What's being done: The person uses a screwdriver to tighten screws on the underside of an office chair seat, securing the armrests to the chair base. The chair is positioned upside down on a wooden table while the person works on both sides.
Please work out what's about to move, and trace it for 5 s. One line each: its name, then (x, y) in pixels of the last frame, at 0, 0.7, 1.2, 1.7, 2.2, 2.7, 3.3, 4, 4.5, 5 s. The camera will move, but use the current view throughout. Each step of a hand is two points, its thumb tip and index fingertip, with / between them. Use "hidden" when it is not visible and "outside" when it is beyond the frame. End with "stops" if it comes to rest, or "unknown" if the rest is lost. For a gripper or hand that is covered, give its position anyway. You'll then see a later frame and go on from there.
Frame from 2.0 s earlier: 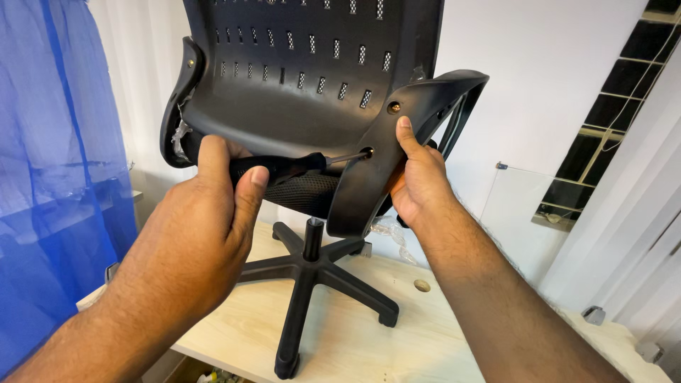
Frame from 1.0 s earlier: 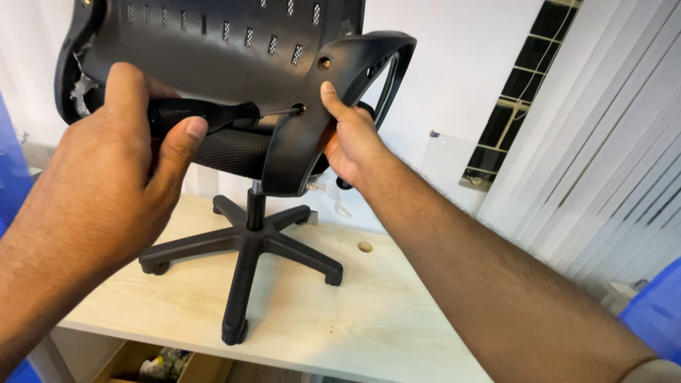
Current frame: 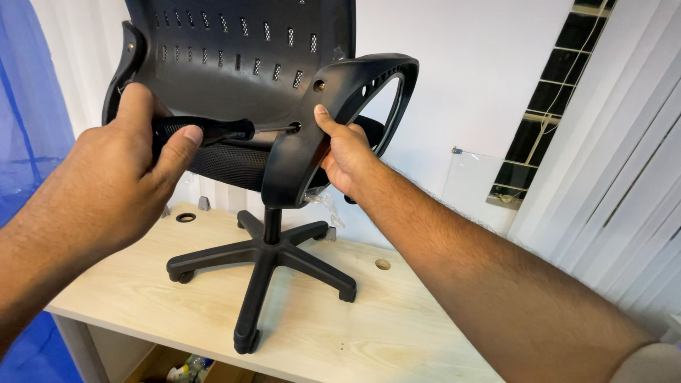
black-handled screwdriver: (218, 130) (223, 141) (227, 141) (230, 146) (238, 149) (235, 147) (234, 151) stops
left hand: (185, 137)/(154, 137) (199, 136)/(172, 139) (204, 152)/(170, 157) (210, 156)/(180, 160) (220, 158)/(183, 168) (211, 162)/(173, 168) (215, 157)/(180, 173) (214, 168)/(184, 163) (214, 162)/(185, 174) (210, 168)/(181, 195)

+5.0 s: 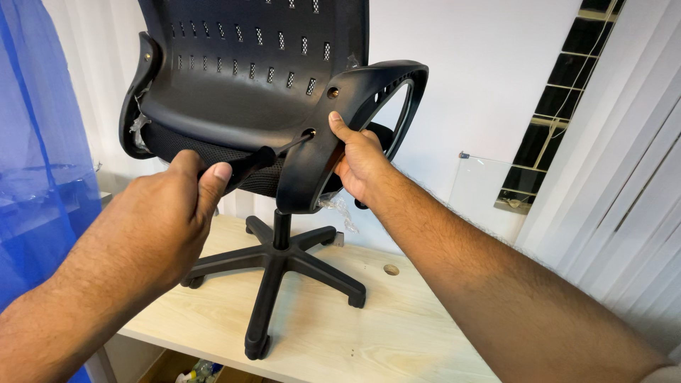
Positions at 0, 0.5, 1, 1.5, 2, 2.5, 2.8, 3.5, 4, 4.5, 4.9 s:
black-handled screwdriver: (250, 163) (251, 162) (251, 150) (246, 147) (248, 141) (248, 146) (247, 146) (248, 147) stops
left hand: (225, 176)/(196, 201) (229, 170)/(203, 200) (236, 177)/(201, 161) (224, 151)/(178, 152) (228, 140)/(194, 134) (236, 160)/(197, 141) (224, 159)/(184, 167) (233, 162)/(197, 147) (222, 171)/(193, 162) (225, 168)/(196, 157) (231, 158)/(206, 138)

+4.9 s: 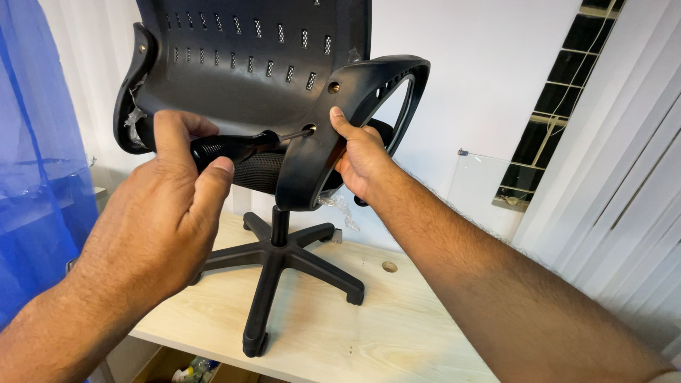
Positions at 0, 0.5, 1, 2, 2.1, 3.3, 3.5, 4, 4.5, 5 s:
left hand: (230, 151)/(204, 131) (238, 160)/(204, 140) (238, 165)/(202, 138) (231, 153)/(197, 155) (229, 162)/(198, 148) (233, 160)/(202, 139) (227, 177)/(196, 172) (234, 177)/(205, 153) (237, 171)/(203, 147) (230, 163)/(198, 150)

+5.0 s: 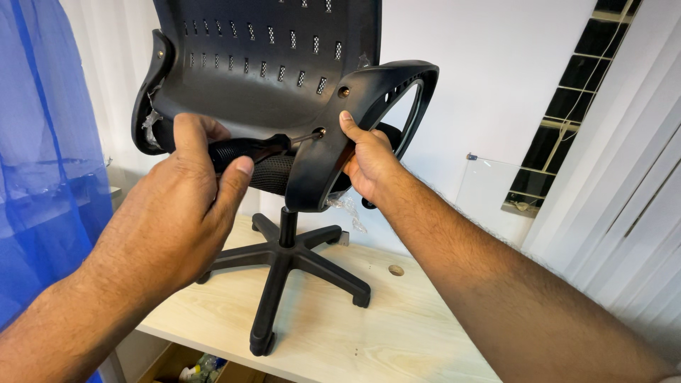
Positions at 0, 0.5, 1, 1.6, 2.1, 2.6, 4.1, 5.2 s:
left hand: (241, 165)/(210, 152) (251, 154)/(216, 138) (240, 165)/(199, 170) (236, 167)/(199, 164) (237, 165)/(207, 163) (237, 161)/(203, 171) (258, 169)/(231, 156) (235, 171)/(207, 171)

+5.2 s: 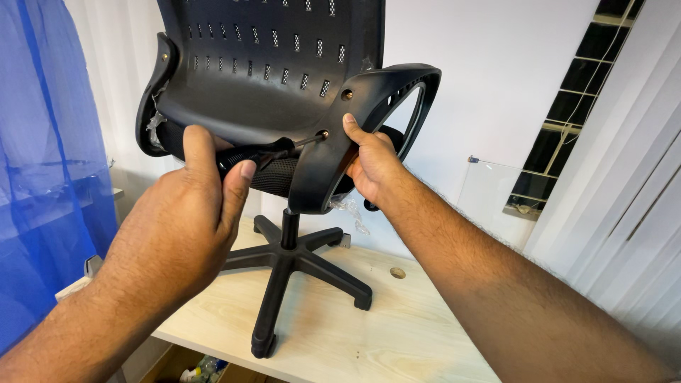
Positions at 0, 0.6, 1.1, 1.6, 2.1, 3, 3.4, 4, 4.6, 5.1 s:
left hand: (238, 175)/(210, 174) (236, 171)/(205, 176) (254, 168)/(218, 168) (242, 166)/(211, 164) (244, 166)/(209, 172) (250, 177)/(222, 172) (258, 169)/(225, 144) (255, 167)/(227, 160) (246, 169)/(215, 172) (255, 167)/(225, 166)

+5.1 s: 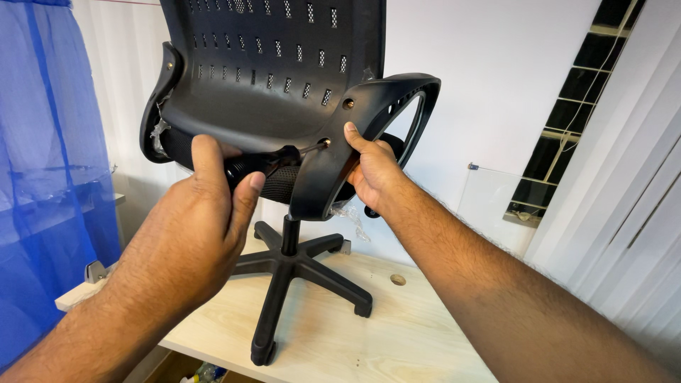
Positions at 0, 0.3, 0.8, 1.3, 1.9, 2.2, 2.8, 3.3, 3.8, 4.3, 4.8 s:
black-handled screwdriver: (272, 160) (263, 158) (264, 159) (266, 163) (258, 157) (270, 118) (291, 118) (290, 115) (291, 117) (303, 109) (287, 122)
left hand: (257, 175)/(228, 173) (249, 159)/(221, 151) (259, 157)/(222, 146) (239, 170)/(215, 175) (252, 173)/(214, 160) (257, 129)/(224, 116) (278, 132)/(249, 125) (276, 129)/(246, 125) (282, 135)/(246, 130) (292, 112)/(254, 121) (282, 129)/(245, 133)
right hand: (348, 124)/(339, 139) (348, 123)/(339, 139) (349, 124)/(340, 139) (348, 124)/(339, 139) (348, 123)/(341, 137) (363, 106)/(343, 118) stops

